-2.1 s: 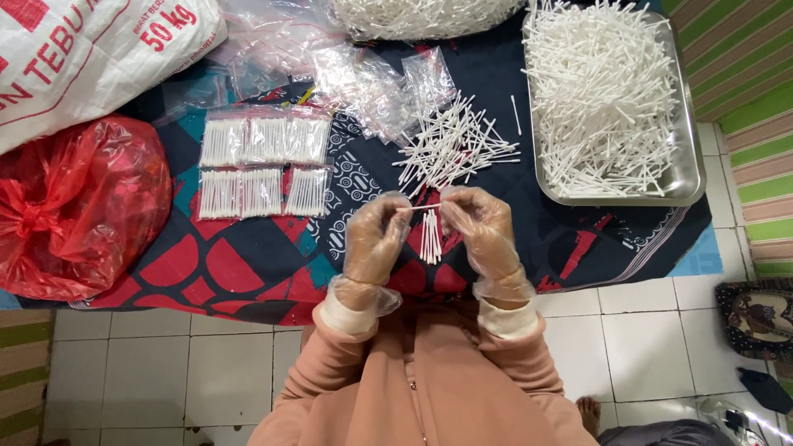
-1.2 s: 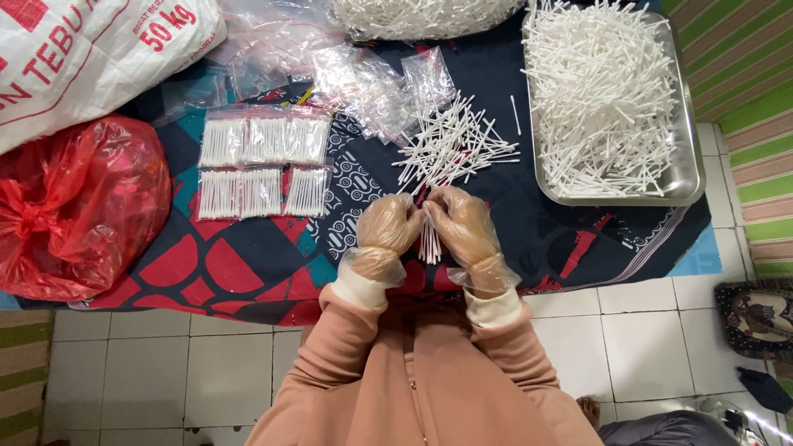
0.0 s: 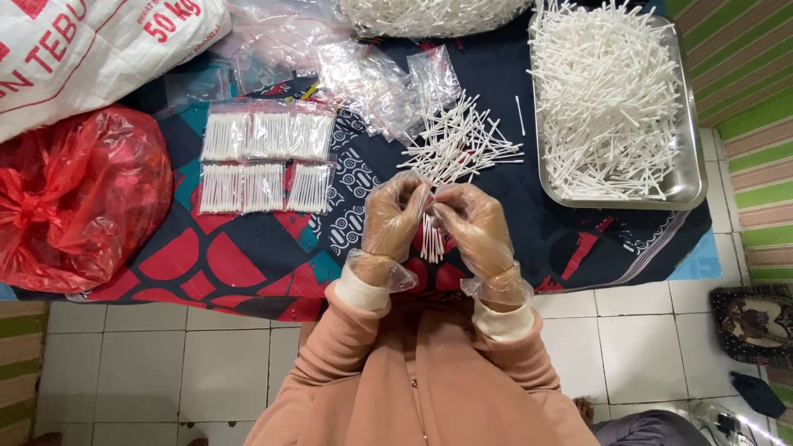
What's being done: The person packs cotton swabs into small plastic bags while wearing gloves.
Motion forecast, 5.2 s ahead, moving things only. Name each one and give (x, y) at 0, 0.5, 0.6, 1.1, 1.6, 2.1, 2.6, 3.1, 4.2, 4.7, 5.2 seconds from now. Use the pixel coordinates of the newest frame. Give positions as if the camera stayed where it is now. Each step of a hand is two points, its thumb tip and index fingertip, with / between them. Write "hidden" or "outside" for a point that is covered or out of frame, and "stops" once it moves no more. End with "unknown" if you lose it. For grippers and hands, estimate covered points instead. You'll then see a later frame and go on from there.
white cotton swab: (429, 198) (408, 223) (411, 232) hidden hidden hidden hidden hidden hidden hidden hidden
white cotton swab: hidden hidden hidden hidden hidden hidden hidden hidden (453, 185) (431, 229) hidden
left hand: (428, 187)/(429, 193) (408, 210)/(399, 221) (410, 221)/(403, 229) (418, 220)/(406, 226) (416, 201)/(407, 199) (414, 204)/(412, 213) (421, 251)/(406, 256) (443, 202)/(441, 188) (454, 201)/(451, 189) (429, 227)/(421, 236) (423, 219)/(412, 226)
right hand: (435, 207)/(437, 200) (424, 231)/(421, 216) (438, 220)/(433, 211) (435, 206)/(434, 200) (427, 195)/(434, 193) (425, 213)/(426, 205) (450, 213)/(453, 208) (458, 186)/(469, 169) (475, 191)/(479, 187) (434, 221)/(438, 215) (460, 190)/(476, 171)

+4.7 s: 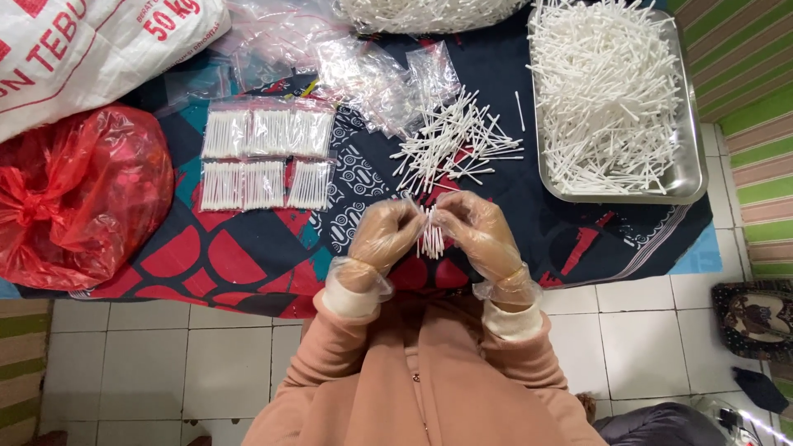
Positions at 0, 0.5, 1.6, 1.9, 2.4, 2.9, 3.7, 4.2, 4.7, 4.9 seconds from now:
white cotton swab: hidden hidden (470, 183) (470, 183) (459, 181) (464, 186) (440, 229) hidden hidden hidden
left hand: (427, 221)/(420, 231) (422, 213)/(411, 221) (418, 214)/(410, 225) (415, 229)/(400, 239) (424, 216)/(411, 224) (421, 211)/(419, 208) (416, 230)/(406, 236) (421, 212)/(412, 214) (435, 194)/(432, 185) (438, 189)/(435, 178)
right hand: (433, 216)/(437, 209) (459, 185)/(474, 165) (439, 212)/(435, 216) (457, 203)/(453, 204) (464, 200)/(467, 198) (480, 200)/(480, 200) (449, 218)/(451, 212) (446, 193)/(446, 185) stops

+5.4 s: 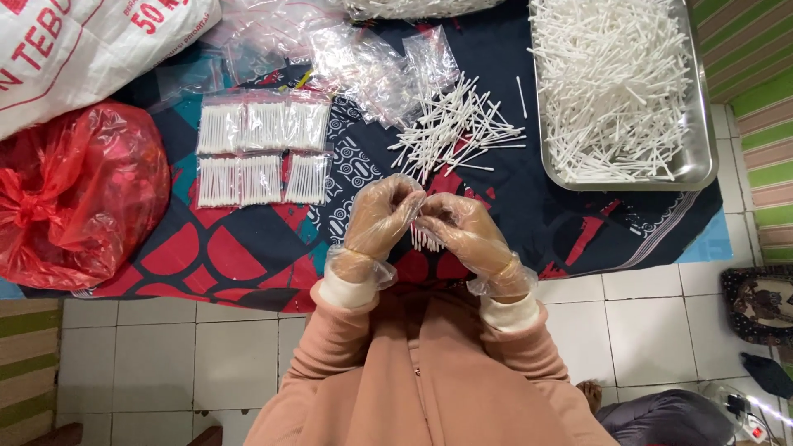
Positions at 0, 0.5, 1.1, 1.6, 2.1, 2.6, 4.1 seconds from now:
white cotton swab: (473, 166) (473, 166) (464, 180) (426, 209) hidden hidden hidden
left hand: (424, 195)/(416, 205) (410, 203)/(396, 212) (412, 213)/(397, 225) (420, 199)/(421, 192) (430, 220)/(428, 221) (426, 180)/(420, 178) (406, 207)/(411, 203)
right hand: (420, 225)/(415, 218) (427, 224)/(424, 228) (472, 188)/(478, 191) (436, 211)/(431, 214) (450, 186)/(457, 181) (434, 189)/(437, 190) (426, 192)/(425, 185)

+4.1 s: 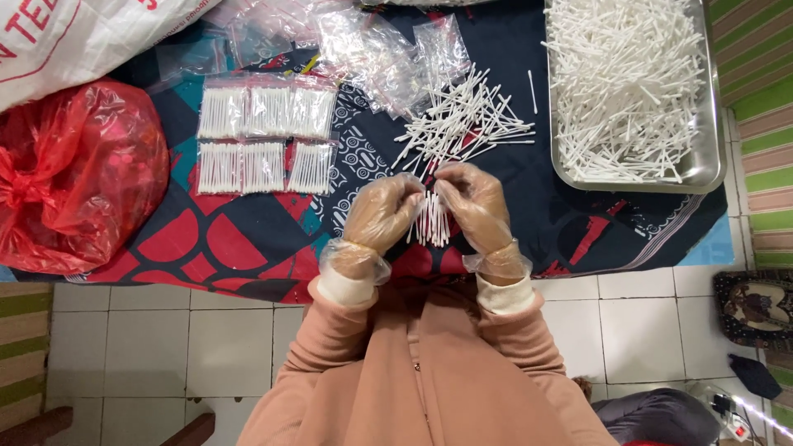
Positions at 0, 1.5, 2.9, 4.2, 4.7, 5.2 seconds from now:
small clear zip bag: hidden (393, 85) (421, 219) (418, 253) (415, 256) (418, 240)
left hand: (418, 201)/(423, 197) (386, 83)/(394, 72) (392, 213)/(393, 207) (421, 225)/(433, 228) (422, 224)/(429, 227) (405, 212)/(409, 209)
right hand: (438, 186)/(437, 179) (417, 113)/(398, 101) (445, 229)/(451, 224) (423, 259)/(431, 257) (430, 275)/(435, 266) (437, 255)/(452, 248)

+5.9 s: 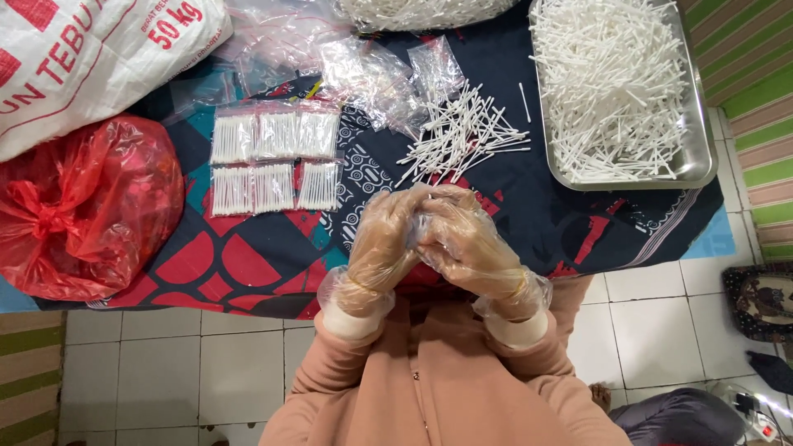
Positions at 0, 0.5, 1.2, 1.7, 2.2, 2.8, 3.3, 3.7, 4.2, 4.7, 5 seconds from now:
small clear zip bag: (419, 230) (396, 213) (405, 218) (416, 218) (420, 221) (428, 221) (400, 214) (396, 213) (428, 223) (407, 217) (381, 213)
white cotton swab: hidden hidden hidden (480, 214) (466, 208) (454, 210) hidden hidden hidden hidden hidden
white cotton swab: hidden hidden hidden hidden hidden hidden (462, 200) (461, 200) (458, 217) hidden hidden
left hand: (438, 246)/(428, 188) (420, 217)/(401, 181) (434, 226)/(419, 194) (449, 236)/(428, 191) (453, 240)/(437, 195) (459, 246)/(442, 194) (432, 231)/(411, 193) (430, 230)/(406, 194) (462, 248)/(444, 203) (438, 232)/(420, 195) (414, 224)/(391, 189)
right hand: (412, 246)/(420, 242) (447, 221)/(450, 210) (446, 212)/(449, 207) (481, 191)/(482, 180) (467, 196)/(472, 188) (460, 209)/(474, 208) (464, 204)/(467, 201) (463, 204)/(467, 205) (480, 202)/(491, 197) (456, 198)/(454, 193) (449, 210)/(453, 208)

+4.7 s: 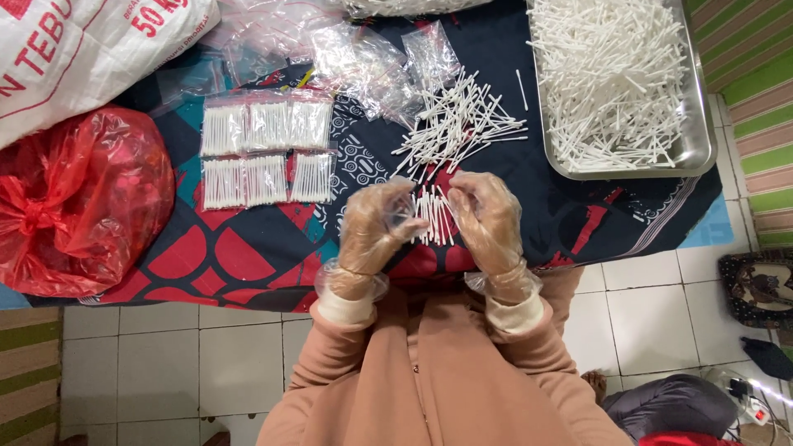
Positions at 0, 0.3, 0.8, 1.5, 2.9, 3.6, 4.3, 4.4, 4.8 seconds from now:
small clear zip bag: (400, 209) (373, 206) (390, 209) (412, 216) (410, 220) (401, 218) (399, 215) stops
left hand: (432, 225)/(413, 187) (408, 217)/(384, 181) (421, 224)/(401, 189) (440, 224)/(425, 197) (439, 223)/(429, 198) (435, 220)/(419, 190) (429, 224)/(417, 191) (425, 221)/(408, 189) (425, 222)/(410, 190)
right hand: (450, 189)/(448, 184) (444, 201)/(448, 199) (467, 198)/(465, 171) (421, 208)/(418, 197) (435, 222)/(435, 236) (464, 206)/(466, 200) (444, 200)/(441, 195) (442, 210)/(445, 201) (453, 206)/(451, 203)

